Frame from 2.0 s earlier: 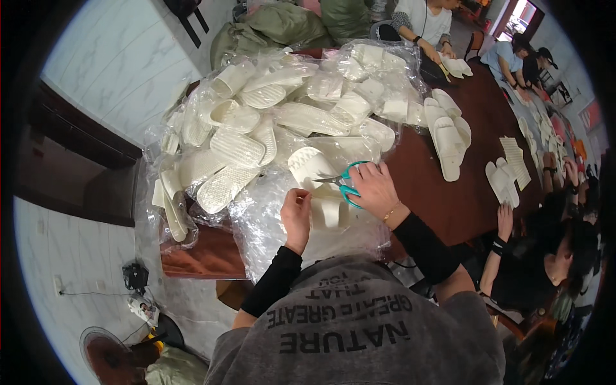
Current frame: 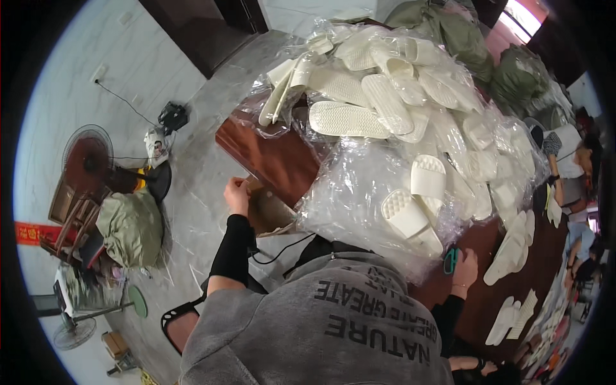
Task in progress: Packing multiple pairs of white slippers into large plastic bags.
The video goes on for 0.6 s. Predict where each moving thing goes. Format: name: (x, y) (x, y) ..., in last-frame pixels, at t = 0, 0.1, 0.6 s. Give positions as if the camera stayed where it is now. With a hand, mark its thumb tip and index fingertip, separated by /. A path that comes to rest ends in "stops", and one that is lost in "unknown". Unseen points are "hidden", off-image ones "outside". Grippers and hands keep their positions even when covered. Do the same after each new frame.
left hand: (246, 180)/(245, 181) (244, 187)/(244, 188) (291, 150)/(290, 137)
right hand: (455, 253)/(464, 251) (464, 239)/(468, 236) (407, 239)/(405, 240)

